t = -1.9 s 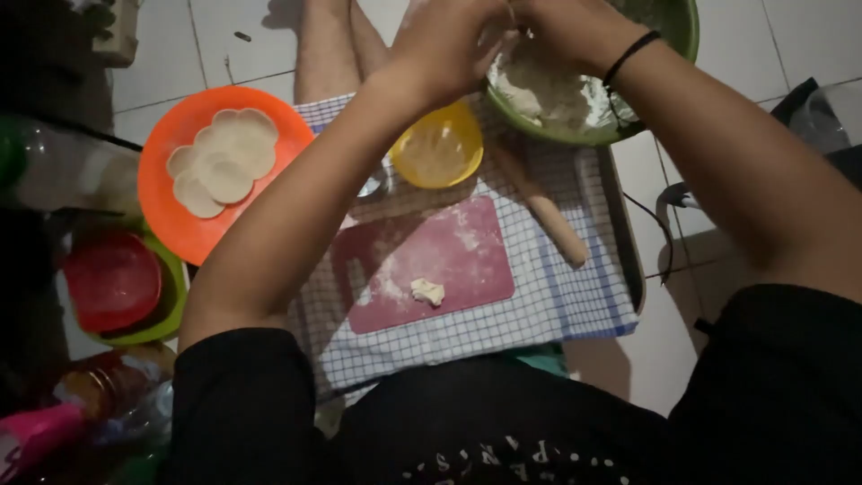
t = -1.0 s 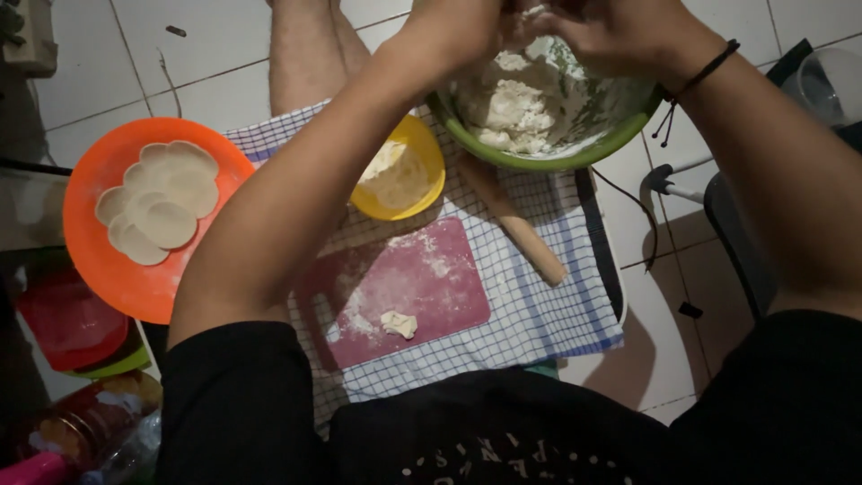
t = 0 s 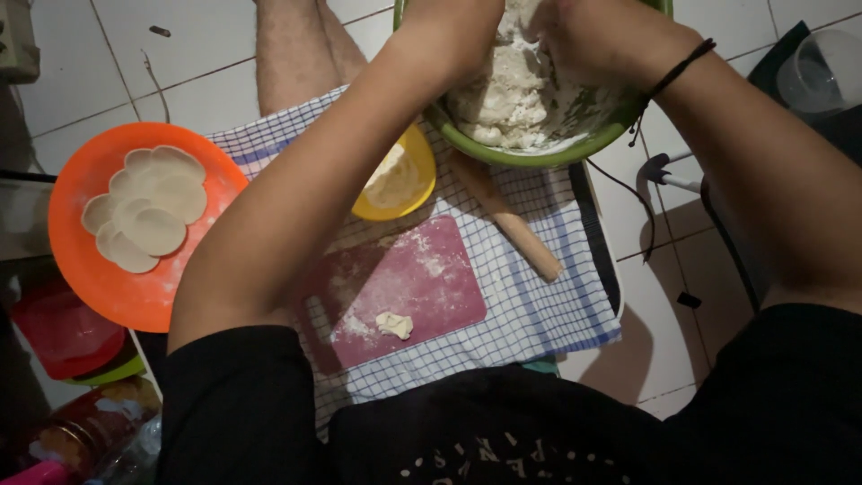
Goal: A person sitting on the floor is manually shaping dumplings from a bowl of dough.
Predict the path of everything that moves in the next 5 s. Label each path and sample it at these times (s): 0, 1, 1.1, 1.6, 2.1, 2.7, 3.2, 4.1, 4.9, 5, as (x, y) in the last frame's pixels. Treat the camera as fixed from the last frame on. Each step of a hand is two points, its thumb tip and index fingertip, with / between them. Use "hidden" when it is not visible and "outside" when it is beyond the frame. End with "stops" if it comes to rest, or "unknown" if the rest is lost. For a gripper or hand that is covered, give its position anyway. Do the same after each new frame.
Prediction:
small lump of dough: (393, 325) (393, 325) (393, 325) (393, 325) (393, 325) (393, 325) (386, 306) (379, 315) (367, 281) (369, 278)
pinch of crumbly dough: hidden hidden hidden hidden (538, 103) (503, 153) hidden hidden hidden hidden
right hand: (561, 32)/(537, 25) (531, 83)/(521, 64) (542, 85)/(532, 57) (541, 123)/(535, 118) (554, 103)/(553, 85) (527, 167)/(512, 152) (418, 307)/(415, 305) (406, 309)/(381, 289) (378, 279)/(371, 259) (379, 273)/(373, 253)

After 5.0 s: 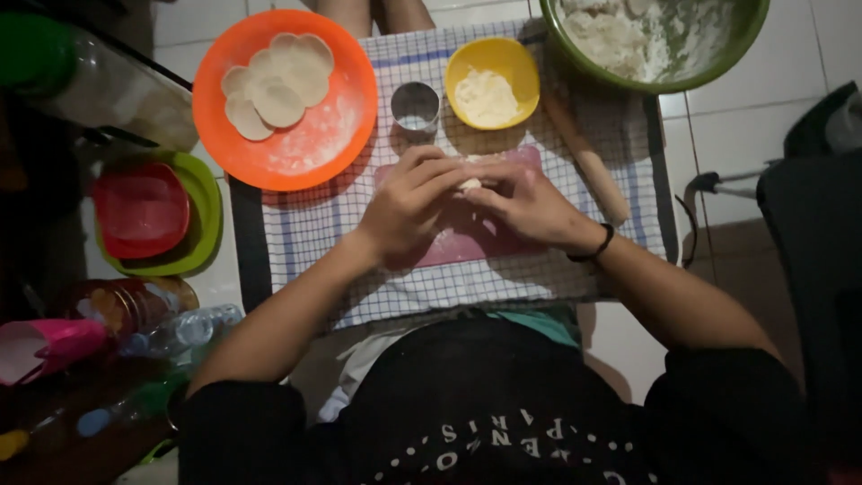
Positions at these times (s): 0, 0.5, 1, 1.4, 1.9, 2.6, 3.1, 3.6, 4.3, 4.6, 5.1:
small lump of dough: (469, 186) (461, 176) (457, 173) (454, 166) (453, 171) (469, 161) (487, 139) (483, 154) (472, 176) stops
left hand: (463, 190)/(472, 172) (457, 178)/(463, 158) (454, 176)/(455, 164) (458, 185)/(451, 158) (459, 177)/(452, 170) (434, 160)/(445, 148) (415, 145)/(432, 141) (427, 168)/(433, 153) (437, 161)/(429, 159) (438, 158)/(431, 158) (441, 182)/(440, 163)
right hand: (462, 200)/(458, 183) (460, 188)/(454, 172) (463, 181)/(465, 170) (462, 170)/(461, 153) (444, 181)/(442, 163) (464, 163)/(446, 159) (469, 148)/(460, 146) (478, 165)/(458, 150) (462, 187)/(457, 178) (464, 184)/(456, 175) (471, 185)/(457, 164)

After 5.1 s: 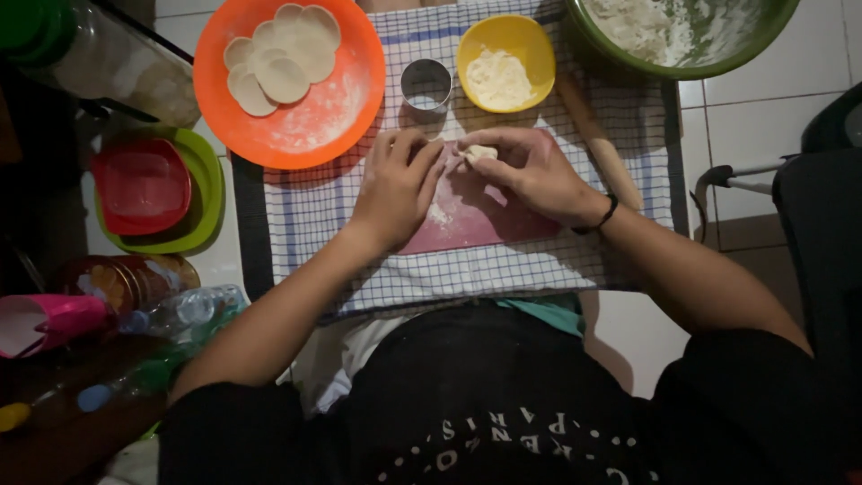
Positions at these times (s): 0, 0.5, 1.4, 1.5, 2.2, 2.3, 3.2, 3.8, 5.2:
small lump of dough: (480, 155) (469, 146) (463, 145) (459, 144) (460, 154) (466, 151) (468, 145) (469, 140) (464, 157)
left hand: (446, 164)/(445, 144) (446, 155)/(448, 136) (441, 154)/(449, 135) (439, 156)/(446, 136) (435, 146)/(441, 133) (435, 146)/(441, 134) (438, 146)/(442, 137) (438, 144)/(443, 133) (454, 165)/(453, 152)
right hand: (477, 167)/(463, 144) (464, 159)/(445, 138) (468, 157)/(445, 125) (470, 160)/(447, 114) (470, 159)/(452, 138) (471, 168)/(455, 138) (471, 144)/(455, 140) (476, 138)/(461, 123) (459, 166)/(458, 142)

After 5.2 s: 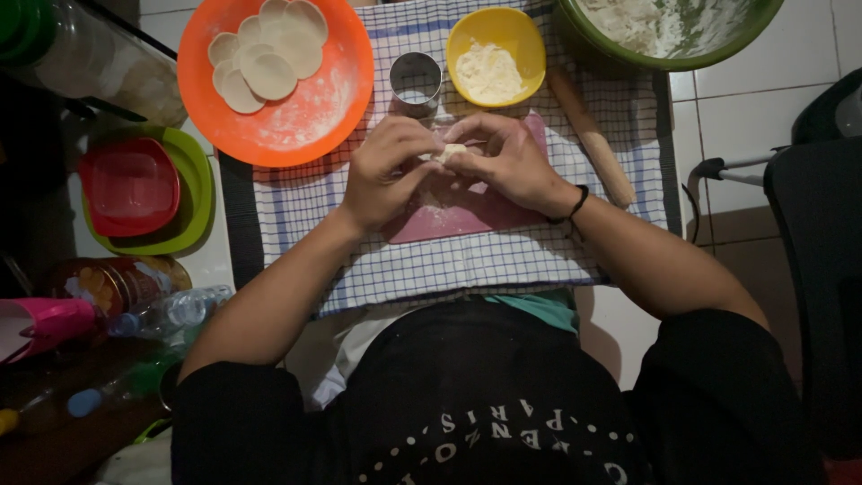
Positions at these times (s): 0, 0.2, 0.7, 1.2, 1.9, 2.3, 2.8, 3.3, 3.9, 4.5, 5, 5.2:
small lump of dough: (453, 152) (450, 155) (450, 154) (448, 168) (443, 157) (444, 151) (443, 152) (455, 156) (454, 150) (441, 139) (449, 150) (450, 145)
left hand: (443, 160)/(441, 147) (442, 160)/(440, 151) (459, 176)/(455, 138) (451, 173)/(455, 140) (449, 164)/(450, 142) (441, 155)/(442, 139) (444, 158)/(443, 140) (452, 163)/(458, 141) (446, 154)/(456, 136) (435, 145)/(436, 124) (446, 156)/(445, 133) (447, 161)/(446, 139)
right hand: (448, 161)/(447, 137) (443, 168)/(444, 150) (448, 159)/(450, 146) (446, 160)/(451, 155) (449, 153)/(455, 147) (454, 140)/(451, 139) (451, 141)/(440, 144) (451, 144)/(451, 146) (453, 133)/(447, 140) (456, 156)/(434, 131) (453, 146)/(434, 129) (454, 146)/(437, 129)

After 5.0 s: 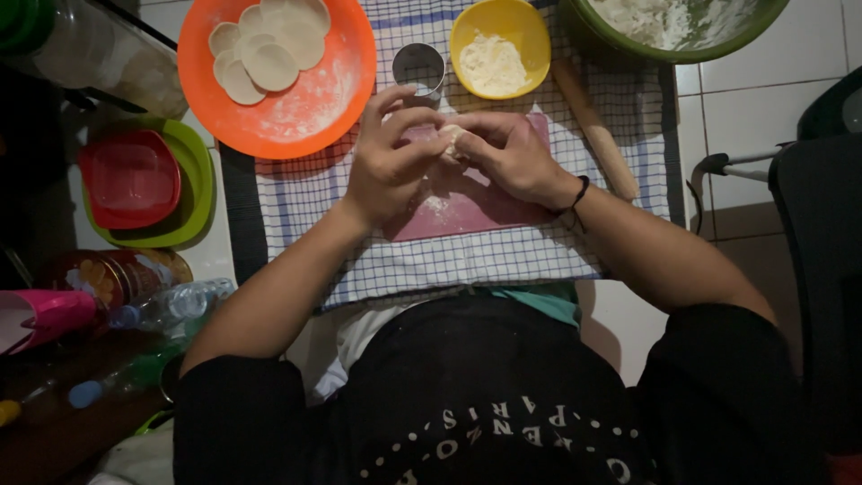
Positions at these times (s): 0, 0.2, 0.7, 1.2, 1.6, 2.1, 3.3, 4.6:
small lump of dough: (451, 143) (452, 138) (457, 126) (457, 126) (463, 131) (466, 138) (472, 54) (442, 161)
left hand: (449, 149)/(448, 125) (449, 154)/(449, 132) (456, 152)/(459, 130) (443, 140)/(444, 135) (432, 133)/(426, 138) (415, 112)/(418, 133) (425, 120)/(430, 129) (425, 117)/(429, 134)
right hand: (455, 139)/(437, 121) (457, 139)/(439, 121) (462, 136)/(443, 118) (466, 121)/(447, 101) (463, 134)/(446, 120) (460, 150)/(443, 125) (495, 67)/(491, 65) (444, 177)/(433, 159)

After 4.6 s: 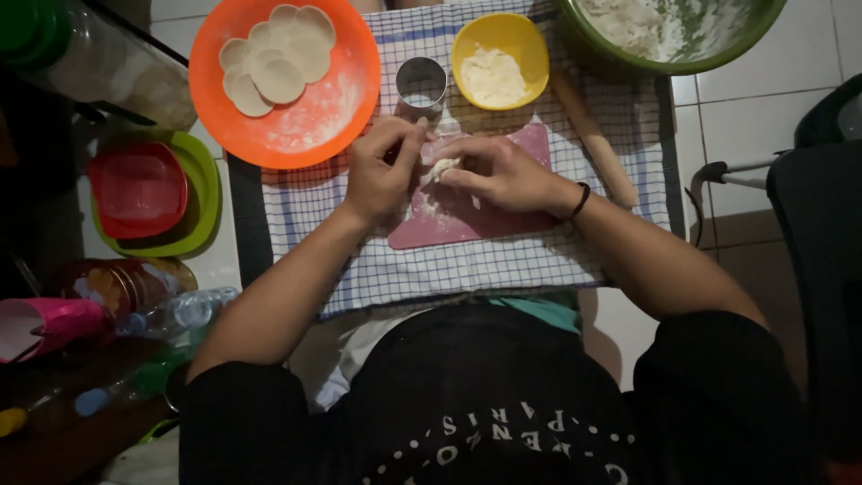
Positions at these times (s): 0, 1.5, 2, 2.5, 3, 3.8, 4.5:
left hand: (425, 125)/(430, 142) (418, 123)/(427, 139) (418, 122)/(428, 134) (411, 116)/(426, 131) (407, 118)/(423, 129) (412, 119)/(427, 133) (415, 122)/(429, 134)
right hand: (445, 183)/(434, 166) (441, 192)/(434, 170) (440, 189)/(428, 160) (454, 145)/(427, 150) (442, 169)/(425, 157) (448, 158)/(429, 153) (445, 161)/(430, 163)

